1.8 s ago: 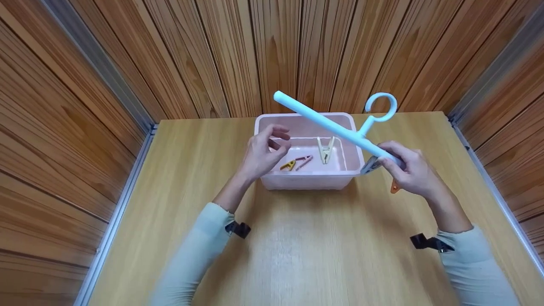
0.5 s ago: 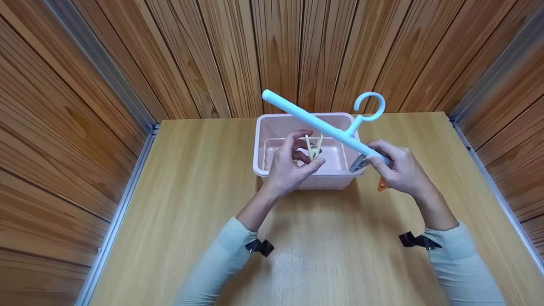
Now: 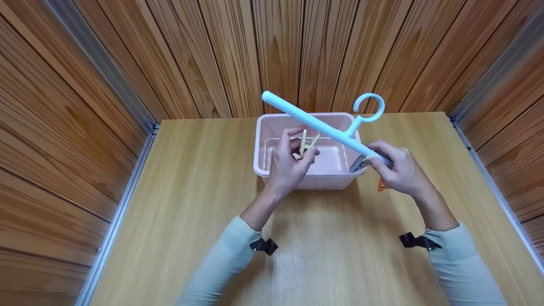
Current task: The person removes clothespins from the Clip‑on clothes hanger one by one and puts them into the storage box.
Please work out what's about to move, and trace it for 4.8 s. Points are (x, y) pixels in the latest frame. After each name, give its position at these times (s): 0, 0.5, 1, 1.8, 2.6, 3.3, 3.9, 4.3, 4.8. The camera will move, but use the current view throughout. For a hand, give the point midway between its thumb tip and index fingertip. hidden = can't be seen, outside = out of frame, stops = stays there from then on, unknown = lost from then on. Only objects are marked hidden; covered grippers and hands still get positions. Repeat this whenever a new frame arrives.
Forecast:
light blue clip-on clothes hanger: (344, 138) (339, 140) (340, 141) (342, 142) (342, 144) (342, 143) (365, 126) (364, 131) (361, 133)
cream clothespin: (306, 146) (301, 145) (300, 143) (299, 142) (297, 140) (297, 140) (292, 145) (288, 145) (280, 145)
orange clothespin: (382, 184) (378, 188) (380, 189) (386, 189) (386, 190) (382, 191) (396, 180) (398, 183) (398, 184)
left hand: (315, 140) (313, 136) (313, 135) (312, 134) (312, 135) (313, 137) (305, 145) (300, 141) (292, 139)
right hand: (369, 157) (365, 159) (366, 159) (369, 159) (368, 161) (366, 160) (388, 147) (387, 151) (386, 154)

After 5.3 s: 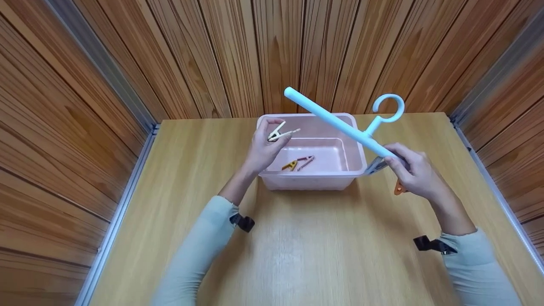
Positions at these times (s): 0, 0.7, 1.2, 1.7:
cream clothespin: (278, 133) (290, 125) (293, 133) (292, 149)
left hand: (291, 129) (305, 124) (307, 134) (308, 132)

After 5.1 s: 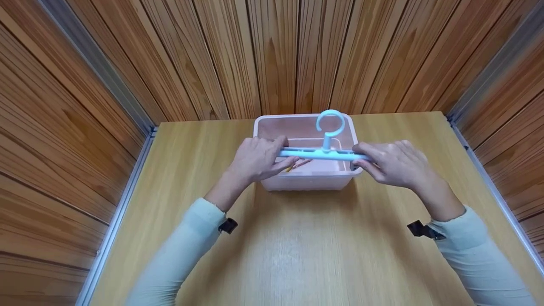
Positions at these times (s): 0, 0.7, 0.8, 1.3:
light blue clip-on clothes hanger: (326, 154) (318, 157) (314, 158) (296, 151)
pink clothespin: hidden hidden (374, 176) (365, 160)
orange clothespin: hidden (361, 174) (358, 174) (343, 163)
left hand: (295, 152) (287, 156) (285, 156) (267, 154)
right hand: (357, 160) (360, 159) (365, 158) (384, 150)

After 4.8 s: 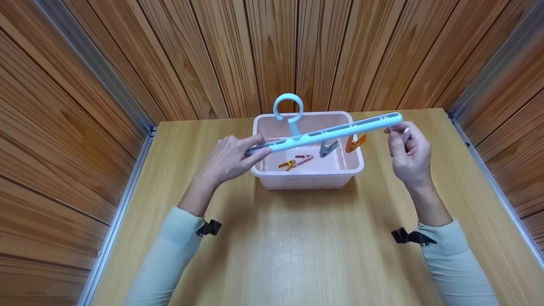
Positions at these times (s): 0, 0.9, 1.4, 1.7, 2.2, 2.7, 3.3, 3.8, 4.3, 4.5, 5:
light blue clip-on clothes hanger: (298, 140) (302, 144) (301, 144) (301, 144) (298, 136) (277, 129) (267, 127) (271, 124) stops
pink clothespin: (404, 134) (401, 131) (394, 128) (392, 129) (394, 126) (396, 129) (387, 125) (364, 111) (341, 112) (332, 114) (326, 124)
orange clothespin: (354, 143) (362, 144) (359, 140) (359, 140) (356, 127) (333, 116) (323, 113) (328, 109) stops
left hand: (271, 152) (276, 161) (278, 161) (278, 161) (277, 153) (256, 150) (247, 149) (251, 147) stops
right hand: (391, 132) (399, 122) (398, 120) (396, 120) (390, 121) (389, 126) (379, 125) (362, 116) (343, 118) (337, 120) (326, 133)

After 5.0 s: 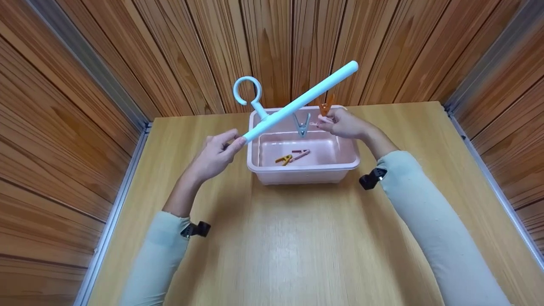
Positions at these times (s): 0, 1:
pink clothespin: (324, 121) (280, 150)

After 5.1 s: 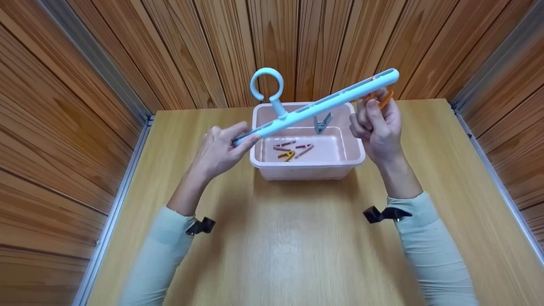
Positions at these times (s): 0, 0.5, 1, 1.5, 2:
light blue clip-on clothes hanger: (286, 120) (285, 115) (274, 100) (269, 101) (285, 125)
orange clothespin: (382, 99) (369, 108) (353, 117) (348, 111) (339, 118)
left hand: (258, 140) (257, 134) (250, 128) (248, 129) (257, 142)
right hand: (369, 99) (356, 107) (345, 117) (339, 114) (326, 118)

